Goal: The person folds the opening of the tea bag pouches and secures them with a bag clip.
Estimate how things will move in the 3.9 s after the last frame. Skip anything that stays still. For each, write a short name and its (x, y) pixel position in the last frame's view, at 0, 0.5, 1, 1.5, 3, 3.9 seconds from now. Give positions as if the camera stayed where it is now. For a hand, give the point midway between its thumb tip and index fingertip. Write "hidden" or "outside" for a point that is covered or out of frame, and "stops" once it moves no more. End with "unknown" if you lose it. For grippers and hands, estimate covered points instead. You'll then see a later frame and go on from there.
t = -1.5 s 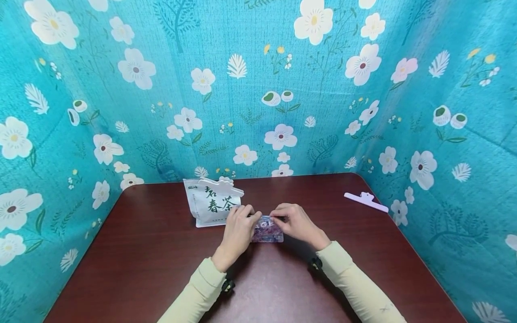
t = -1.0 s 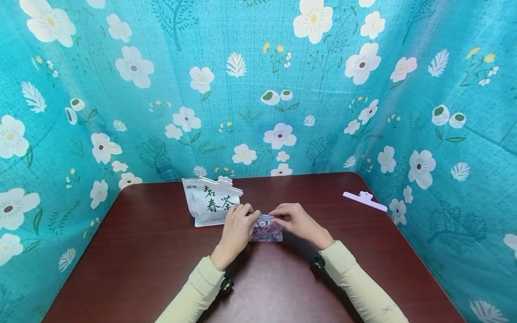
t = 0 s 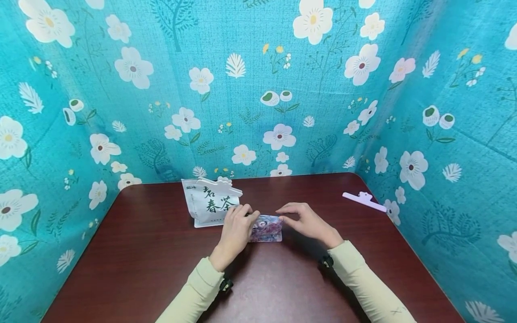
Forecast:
light purple bag clip: (364, 200) (364, 200) (364, 200) (364, 200) (355, 199) (327, 198)
right hand: (282, 216) (312, 199) (339, 189) (360, 190) (359, 193) (335, 199)

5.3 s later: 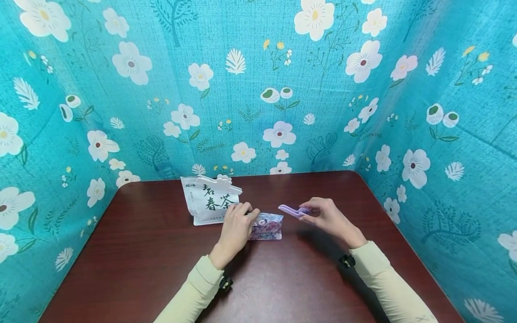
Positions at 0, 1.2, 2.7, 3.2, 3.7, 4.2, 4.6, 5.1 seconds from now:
light purple bag clip: (296, 213) (293, 218) (278, 218) (277, 217) (276, 216) (274, 216) (272, 214) (270, 214)
right hand: (305, 216) (300, 220) (286, 219) (285, 219) (284, 218) (281, 216) (279, 215) (277, 215)

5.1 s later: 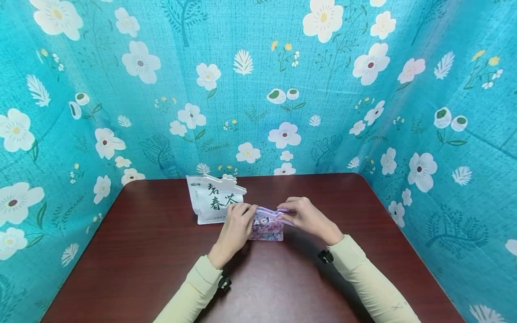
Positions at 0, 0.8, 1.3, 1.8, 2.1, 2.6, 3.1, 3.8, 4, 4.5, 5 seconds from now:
light purple bag clip: (275, 214) (273, 215) (270, 213) (269, 214) (269, 214) (267, 214) (266, 213) (264, 212) (264, 212) (265, 213) (270, 209)
right hand: (282, 215) (280, 215) (277, 213) (276, 214) (277, 215) (276, 215) (275, 214) (272, 213) (269, 212) (268, 215) (274, 212)

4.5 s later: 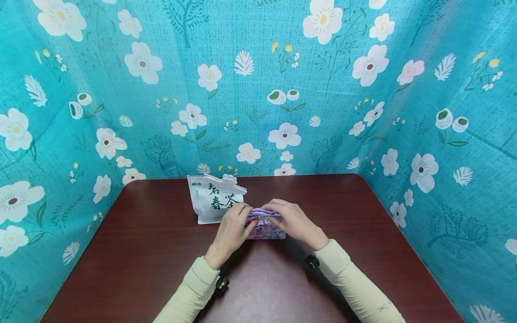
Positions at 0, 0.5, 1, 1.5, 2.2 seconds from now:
pink and purple patterned tea pouch: (265, 225) (270, 224) (275, 218) (279, 210) (282, 207)
light purple bag clip: (265, 213) (269, 209) (275, 202) (279, 194) (282, 192)
left hand: (260, 216) (265, 214) (271, 205) (276, 197) (279, 194)
right hand: (268, 215) (274, 212) (280, 204) (285, 196) (288, 194)

